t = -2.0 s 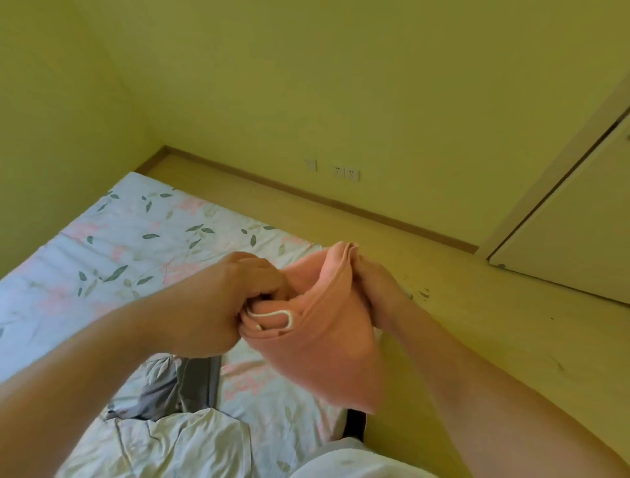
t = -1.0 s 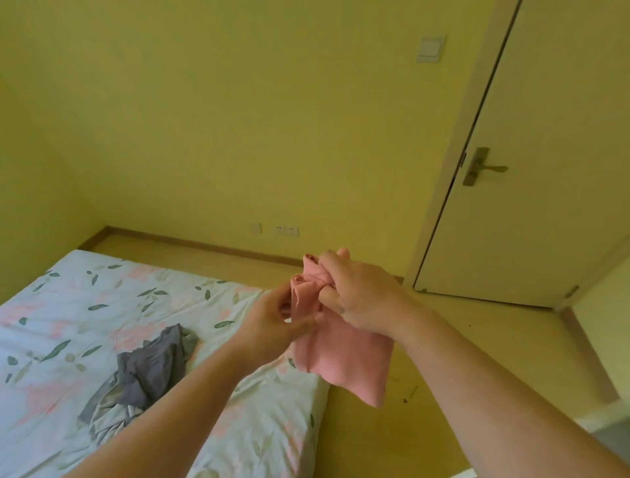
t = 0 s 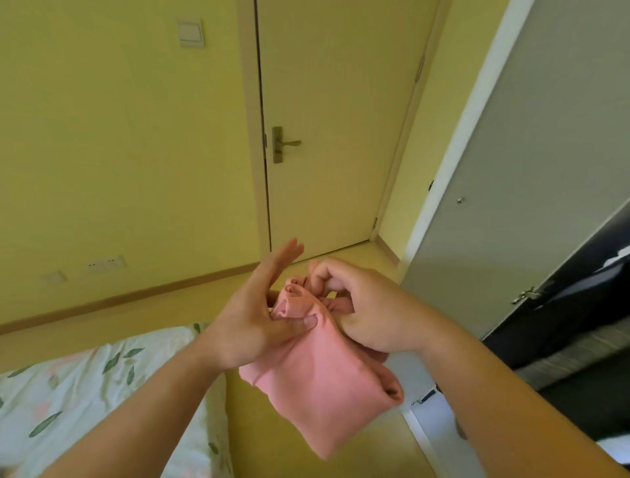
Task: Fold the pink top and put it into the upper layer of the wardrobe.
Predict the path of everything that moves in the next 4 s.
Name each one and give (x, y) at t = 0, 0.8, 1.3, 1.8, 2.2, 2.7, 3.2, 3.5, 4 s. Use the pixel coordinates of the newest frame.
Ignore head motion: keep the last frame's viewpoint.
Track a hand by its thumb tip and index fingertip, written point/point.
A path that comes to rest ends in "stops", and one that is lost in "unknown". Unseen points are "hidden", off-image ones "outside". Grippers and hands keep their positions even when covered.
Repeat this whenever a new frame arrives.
pink top: (323, 375) outside outside outside hidden hidden hidden hidden hidden
left hand: (316, 322)/(298, 243) (530, 412)/(528, 369) outside outside unknown
right hand: (320, 308)/(316, 294) (564, 410)/(557, 399) outside outside unknown

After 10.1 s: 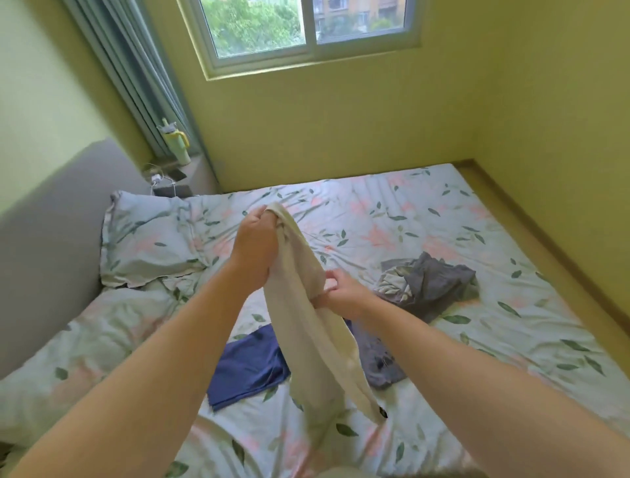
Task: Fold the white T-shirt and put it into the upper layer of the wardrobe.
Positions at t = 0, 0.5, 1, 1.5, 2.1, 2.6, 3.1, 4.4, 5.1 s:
white T-shirt: (307, 320) (305, 327) (308, 264) (310, 265) (304, 285) (307, 309) (305, 329) (282, 305) (278, 328)
left hand: (271, 214)/(279, 222) (237, 241)/(255, 225) (171, 193)/(184, 194) (132, 192)/(137, 195) (134, 212)/(130, 206) (110, 250)/(129, 260) (138, 265)/(155, 272) (174, 364)/(194, 363) (300, 287)/(293, 258)
right hand: (308, 298)/(312, 280) (370, 256)/(367, 257) (417, 194)/(416, 196) (444, 194)/(437, 196) (443, 179)/(438, 182) (461, 207)/(470, 216) (422, 214)/(426, 218) (378, 301)/(375, 308) (296, 259)/(284, 254)

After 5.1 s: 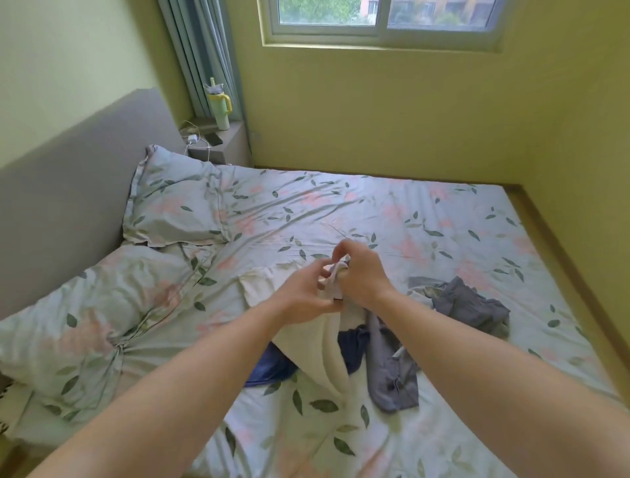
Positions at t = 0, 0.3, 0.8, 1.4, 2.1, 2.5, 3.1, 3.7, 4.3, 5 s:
white T-shirt: (307, 340) (315, 291) (349, 301) (347, 245) (321, 323) (318, 219) (312, 277) (315, 330) (312, 368) (325, 365)
left hand: (344, 305)/(338, 268) (323, 216)/(341, 209) (300, 14)/(285, 47) (236, 124)/(236, 128) (220, 269)/(210, 261) (208, 138)/(217, 139) (221, 311)/(227, 307) (218, 402)/(229, 404) (211, 477)/outside (283, 417)/(284, 422)
right hand: (344, 272)/(334, 264) (353, 237)/(364, 212) (394, 318)/(385, 302) (439, 173)/(435, 169) (400, 268)/(402, 266) (424, 135)/(416, 128) (391, 306)/(385, 299) (394, 409)/(387, 408) outside (378, 446)/(374, 449)

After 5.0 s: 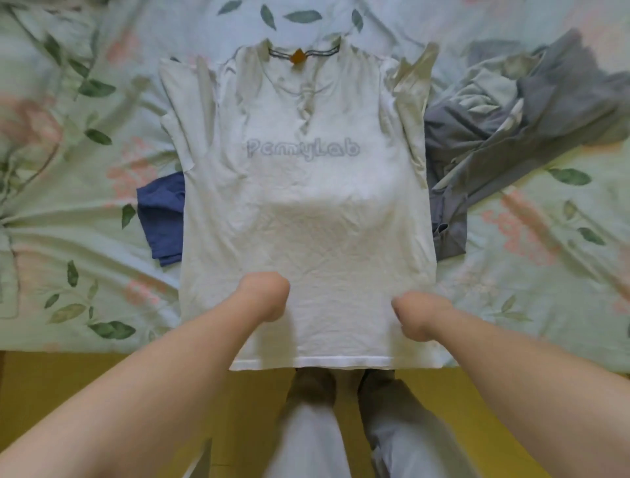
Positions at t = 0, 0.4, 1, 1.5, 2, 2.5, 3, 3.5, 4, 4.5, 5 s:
white T-shirt: (307, 212) (307, 212) (359, 198) (342, 208) (334, 217) (331, 198) (312, 203) (310, 203) (310, 205) (288, 223) (272, 221)
left hand: (270, 293)/(273, 298) (364, 126)/(367, 125) (424, 55)/(401, 62) (321, 81)/(315, 86) (351, 136)/(342, 141) (389, 138)/(383, 149) (406, 166)/(411, 181) (410, 177)/(413, 182) (233, 175)/(240, 177) (180, 124)/(180, 136) (153, 143)/(159, 137)
right hand: (411, 315)/(404, 318) (424, 105)/(435, 102) (399, 138)/(394, 129) (376, 168)/(367, 146) (391, 172)/(386, 166) (411, 99)/(406, 94) (393, 84)/(393, 89) (410, 76)/(403, 83) (326, 146)/(315, 138) (214, 150)/(212, 143) (209, 154)/(213, 138)

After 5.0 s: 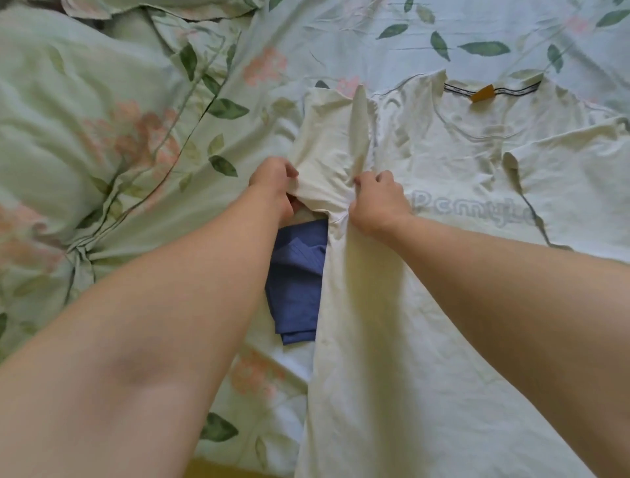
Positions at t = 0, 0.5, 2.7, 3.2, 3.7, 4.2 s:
white T-shirt: (453, 306) (491, 288) (497, 282) (580, 302) (507, 360) (484, 363)
left hand: (298, 181)/(298, 172) (442, 228)/(445, 197) (389, 79)/(396, 78) (433, 75)/(411, 105) (359, 430)/(362, 393) outside/(404, 454)
right hand: (360, 201)/(361, 180) (482, 143)/(442, 177) outside outside outside outside/(597, 471)

